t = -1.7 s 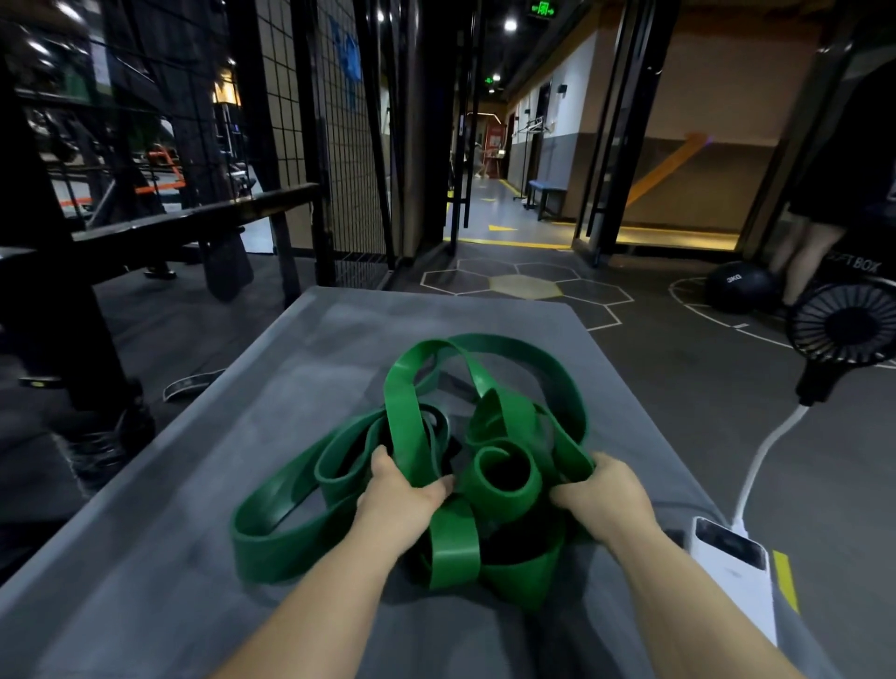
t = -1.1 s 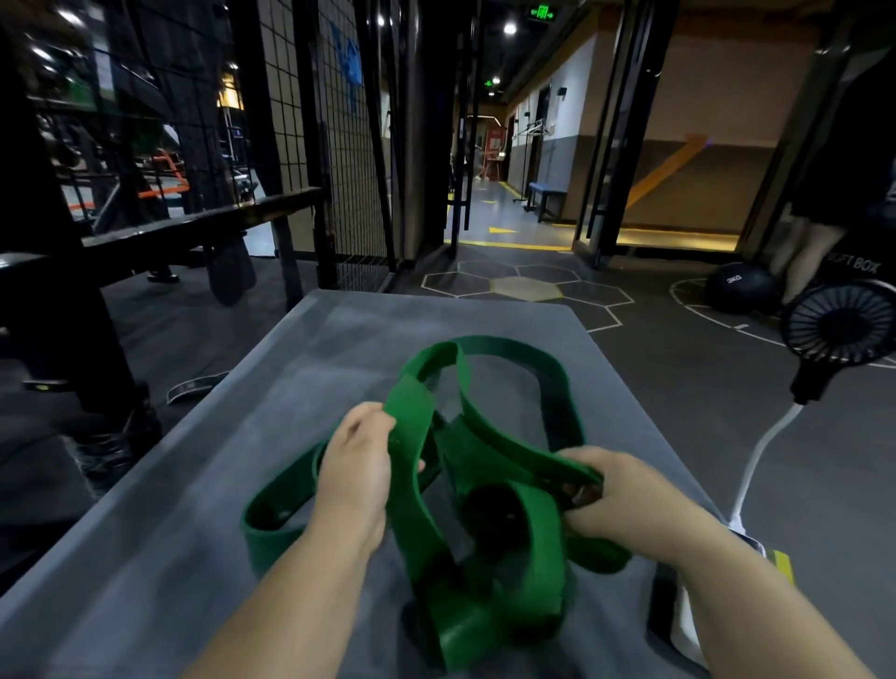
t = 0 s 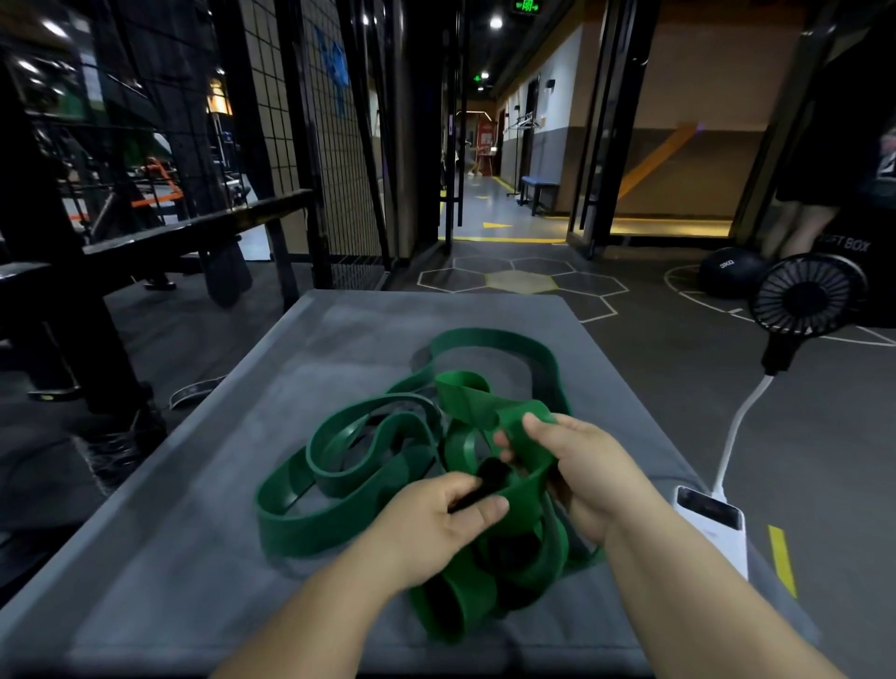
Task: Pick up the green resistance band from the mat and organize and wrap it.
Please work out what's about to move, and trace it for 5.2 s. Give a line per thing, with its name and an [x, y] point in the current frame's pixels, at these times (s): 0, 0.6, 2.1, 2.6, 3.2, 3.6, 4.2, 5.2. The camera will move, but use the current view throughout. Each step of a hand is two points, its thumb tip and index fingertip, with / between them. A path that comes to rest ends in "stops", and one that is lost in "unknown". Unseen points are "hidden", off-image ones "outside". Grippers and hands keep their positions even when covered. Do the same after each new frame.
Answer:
wide bright green resistance band: [497, 504] [499, 504] [537, 516] [522, 536] [536, 510] [515, 554] [457, 650] [524, 586]
left hand: [507, 501]/[500, 509] [486, 488]/[473, 457] [429, 473]/[436, 437] [491, 437]/[441, 431] [408, 391]/[391, 360] [367, 453]/[363, 479] [447, 487]/[399, 484] [467, 516]/[476, 469]
right hand: [522, 420]/[501, 433] [537, 405]/[518, 391] [529, 446]/[552, 316] [474, 470]/[477, 392] [524, 425]/[524, 399] [523, 552]/[480, 466] [429, 621]/[398, 599] [554, 415]/[489, 419]

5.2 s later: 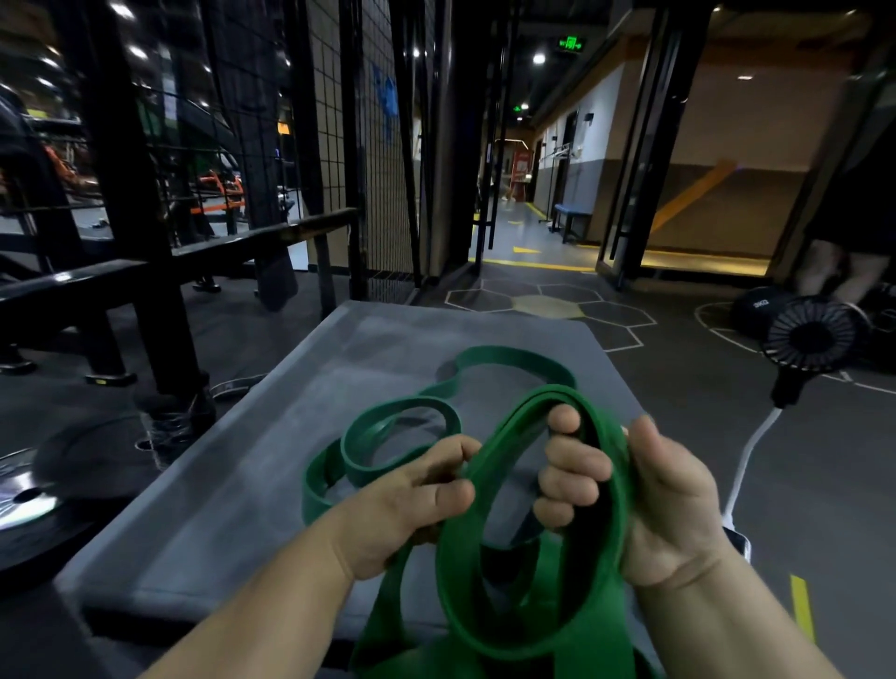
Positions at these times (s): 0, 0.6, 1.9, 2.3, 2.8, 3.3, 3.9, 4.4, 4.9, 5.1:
wide bright green resistance band: [532, 553] [534, 506] [585, 494] [546, 520] [527, 536] [518, 533] [544, 513] [484, 531] [512, 540] [516, 540]
left hand: [488, 488]/[495, 461] [478, 449]/[512, 472] [502, 483]/[509, 481] [483, 537]/[503, 497] [485, 506]/[506, 494] [464, 471]/[458, 444] [487, 507]/[497, 482] [455, 450]/[481, 459] [485, 492]/[466, 453] [478, 508]/[465, 471]
right hand: [566, 409]/[512, 409] [531, 460]/[500, 360] [622, 404]/[629, 305] [533, 404]/[544, 369] [494, 514]/[507, 391] [470, 500]/[473, 419] [535, 424]/[545, 385] [491, 559]/[458, 507] [510, 487]/[475, 496] [520, 446]/[506, 480]

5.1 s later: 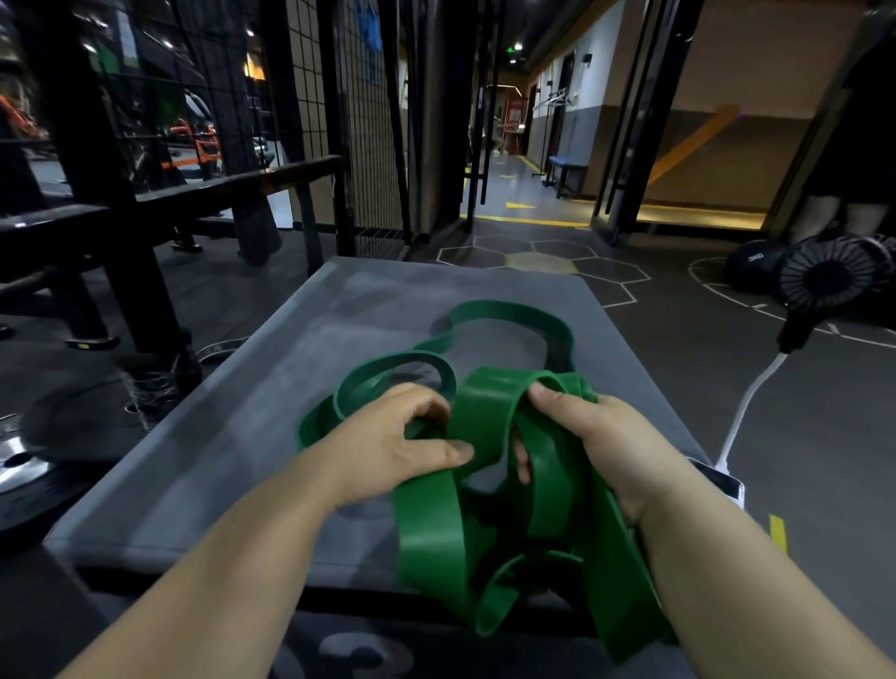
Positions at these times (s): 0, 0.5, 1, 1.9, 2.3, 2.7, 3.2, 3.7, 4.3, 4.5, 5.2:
wide bright green resistance band: [518, 490] [550, 485] [547, 463] [513, 507] [529, 500] [548, 501] [516, 477] [548, 443] [607, 430] [622, 416] [601, 444]
left hand: [478, 459]/[464, 423] [445, 522]/[464, 445] [433, 383]/[441, 362] [401, 359]/[406, 435] [477, 405]/[500, 404] [519, 424]/[529, 418] [465, 359]/[491, 398] [498, 443]/[525, 431] [515, 471]/[509, 436] [480, 456]/[487, 444] [500, 518]/[526, 495]
right hand: [523, 395]/[508, 431] [578, 352]/[557, 379] [562, 360]/[543, 394] [579, 443]/[527, 462] [558, 415]/[517, 422] [555, 419]/[500, 403] [530, 464]/[462, 426] [550, 400]/[493, 358] [637, 328]/[605, 263] [670, 317]/[639, 258] [609, 332]/[612, 320]

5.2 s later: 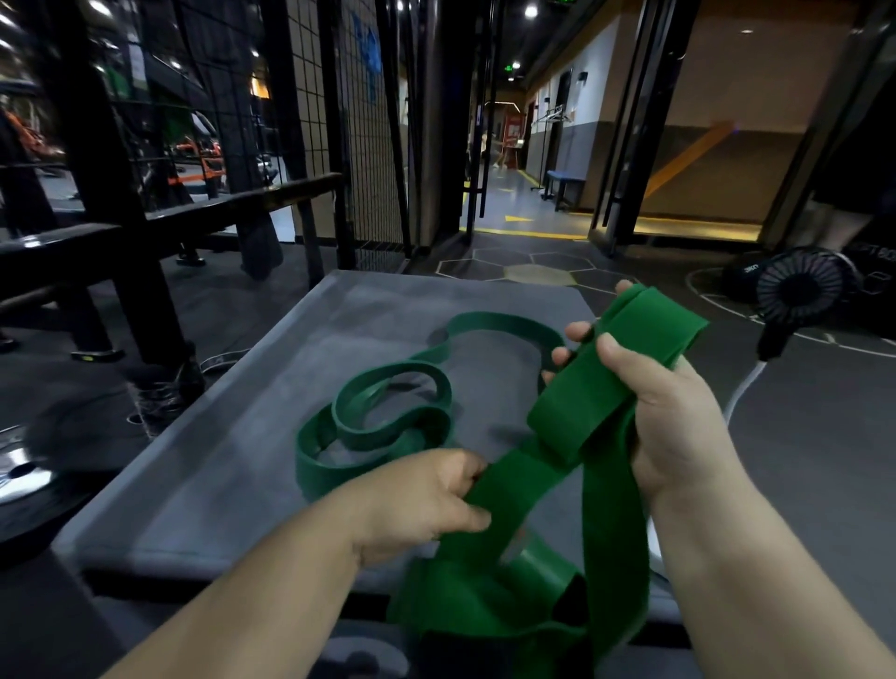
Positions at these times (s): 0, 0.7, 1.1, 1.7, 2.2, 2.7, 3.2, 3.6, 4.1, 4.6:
wide bright green resistance band: [581, 448] [532, 453] [497, 469] [532, 452] [508, 457] [510, 459] [484, 515] [488, 543] [548, 530] [519, 526]
left hand: [488, 521]/[513, 499] [474, 476]/[492, 449] [477, 415]/[479, 426] [487, 437]/[500, 425] [483, 420]/[460, 383] [454, 427]/[457, 413] [444, 377]/[449, 393] [482, 432]/[488, 435] [532, 487]/[532, 459] [484, 432]/[505, 418]
right hand: [588, 342]/[586, 331] [518, 385]/[521, 360] [486, 416]/[466, 405] [528, 390]/[524, 374] [498, 416]/[486, 421] [506, 409]/[502, 420] [490, 554]/[469, 564] [510, 579]/[471, 591] [546, 428]/[497, 467] [544, 422]/[497, 450]

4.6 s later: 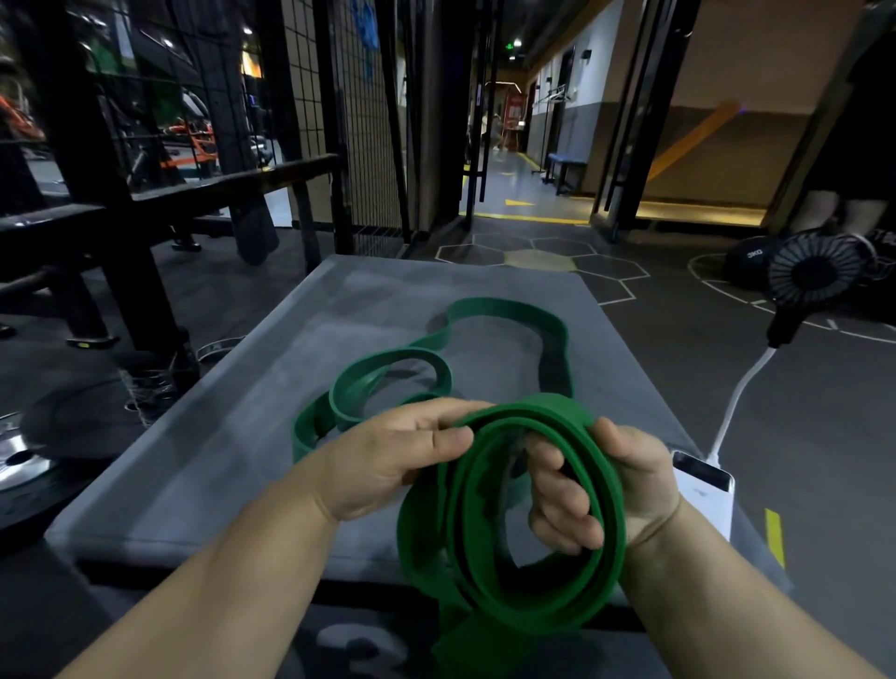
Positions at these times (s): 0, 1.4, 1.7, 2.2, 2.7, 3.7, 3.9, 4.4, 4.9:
wide bright green resistance band: [521, 518] [575, 435] [571, 421] [594, 406] [615, 317] [566, 414] [559, 421] [570, 424] [565, 428]
left hand: [485, 421]/[506, 406] [503, 465]/[525, 439] [511, 448]/[503, 422] [535, 561]/[550, 494] [419, 368]/[430, 311] [335, 408]/[315, 405] [345, 430]/[307, 420] [357, 443]/[320, 434] [362, 444]/[359, 401]
right hand: [548, 411]/[498, 440] [592, 358]/[553, 326] [604, 333]/[579, 315] [635, 309]/[630, 284] [688, 285]/[687, 263] [678, 363]/[668, 340] [655, 370]/[645, 349] [657, 372]/[656, 356] [658, 383]/[650, 363]

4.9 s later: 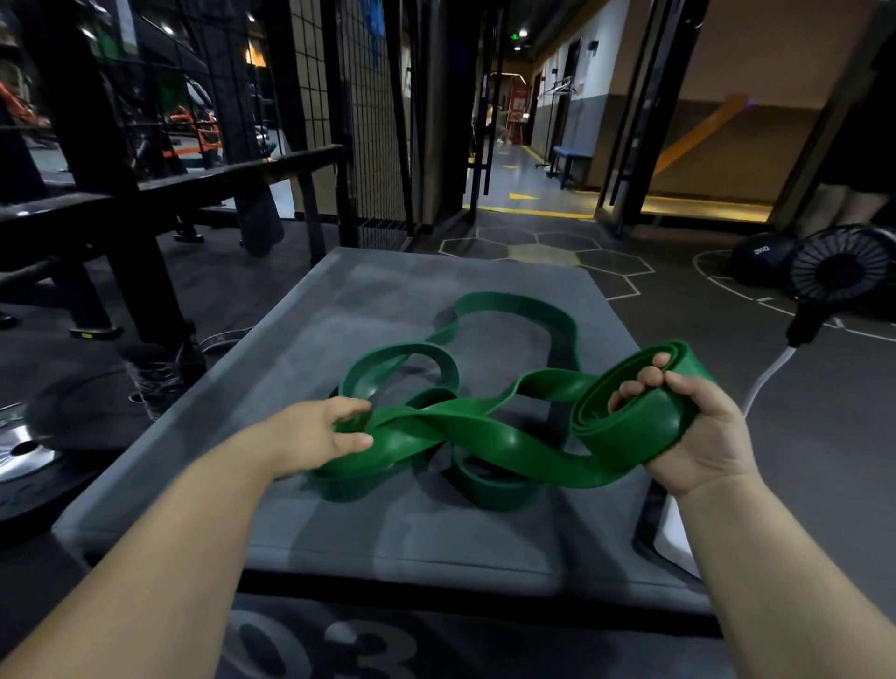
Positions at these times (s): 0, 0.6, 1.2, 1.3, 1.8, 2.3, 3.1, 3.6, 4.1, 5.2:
wide bright green resistance band: [581, 427] [576, 410] [596, 428] [592, 430] [623, 437] [620, 429] [606, 445] [615, 446] [642, 430] [567, 436]
left hand: [373, 440]/[369, 396] [350, 370]/[334, 380] [409, 430]/[355, 456] [397, 452]/[419, 388] [523, 455]/[465, 454] [423, 406]/[429, 373] [432, 436]/[459, 411] [446, 408]/[448, 405] [478, 420]/[451, 387] [538, 458]/[544, 441]
right hand: [680, 382]/[670, 362] [708, 367]/[693, 348] [723, 376]/[710, 353] [722, 378]/[706, 355] [736, 397]/[718, 373] [764, 390]/[751, 368] [688, 393]/[665, 367] [691, 393]/[671, 368] [734, 383]/[714, 358] [553, 401]/[553, 361]

